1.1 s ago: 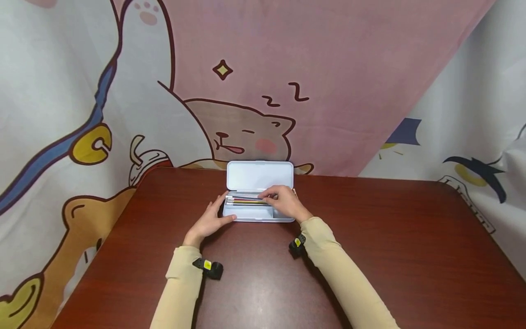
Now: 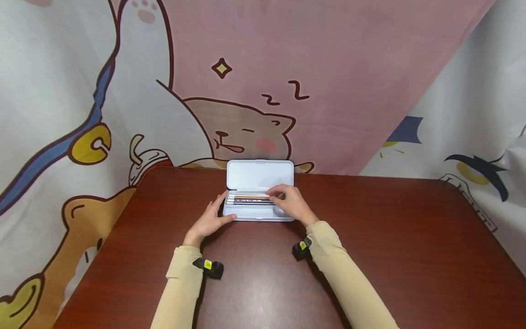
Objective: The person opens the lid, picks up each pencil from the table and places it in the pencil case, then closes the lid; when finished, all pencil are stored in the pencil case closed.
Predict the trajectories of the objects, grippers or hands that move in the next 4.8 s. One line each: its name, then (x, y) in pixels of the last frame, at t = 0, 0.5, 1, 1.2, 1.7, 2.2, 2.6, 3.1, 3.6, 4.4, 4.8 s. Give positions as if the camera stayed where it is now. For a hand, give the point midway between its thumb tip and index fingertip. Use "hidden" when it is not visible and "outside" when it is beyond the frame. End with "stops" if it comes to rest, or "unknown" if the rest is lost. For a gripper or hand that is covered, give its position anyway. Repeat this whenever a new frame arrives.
dark gray pencil: (307, 220) (307, 220) (307, 220) (307, 220) (309, 217) (315, 217) (320, 216) (322, 211) (311, 211) (285, 199) (272, 197)
right hand: (275, 197) (301, 201) (314, 212) (315, 214) (316, 216) (322, 218) (330, 217) (333, 214) (322, 214) (298, 201) (285, 198)

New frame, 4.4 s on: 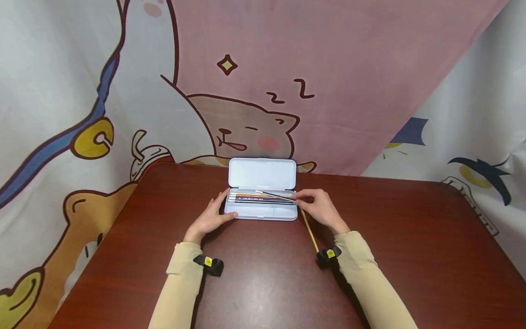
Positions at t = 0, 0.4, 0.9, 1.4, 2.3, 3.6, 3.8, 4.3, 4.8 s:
dark gray pencil: (288, 198) (274, 196) (263, 192) stops
right hand: (300, 200) (287, 198) (274, 194) (272, 194) (295, 195) (316, 214) (316, 215) (312, 217) (319, 216)

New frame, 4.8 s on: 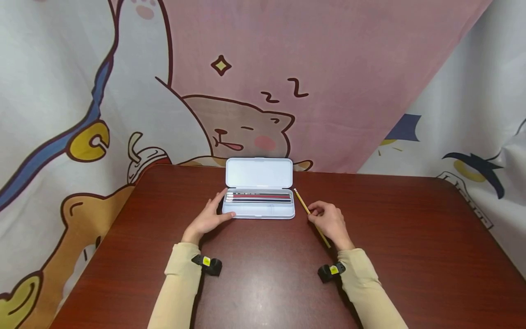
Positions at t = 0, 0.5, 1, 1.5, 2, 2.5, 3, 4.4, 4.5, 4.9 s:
yellow pencil: (312, 218) (316, 216) (319, 214) (312, 209) (301, 205) (290, 199) (278, 194) (258, 193) stops
right hand: (316, 213) (321, 213) (324, 211) (315, 207) (306, 204) (295, 198) (283, 194) (263, 194) (263, 194) (271, 191)

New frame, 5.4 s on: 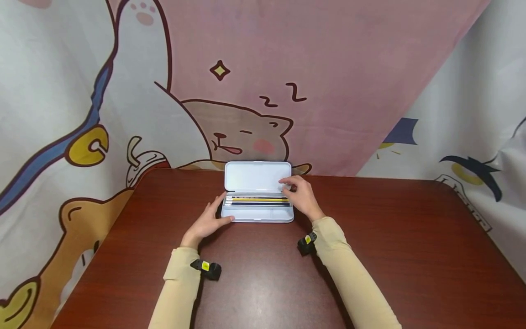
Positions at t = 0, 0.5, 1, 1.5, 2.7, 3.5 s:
white hinged pencil case: (258, 192) (258, 192) (258, 193) (257, 196) (258, 204) (258, 206)
right hand: (287, 186) (293, 176) (296, 177) (298, 184) (301, 201) (296, 211)

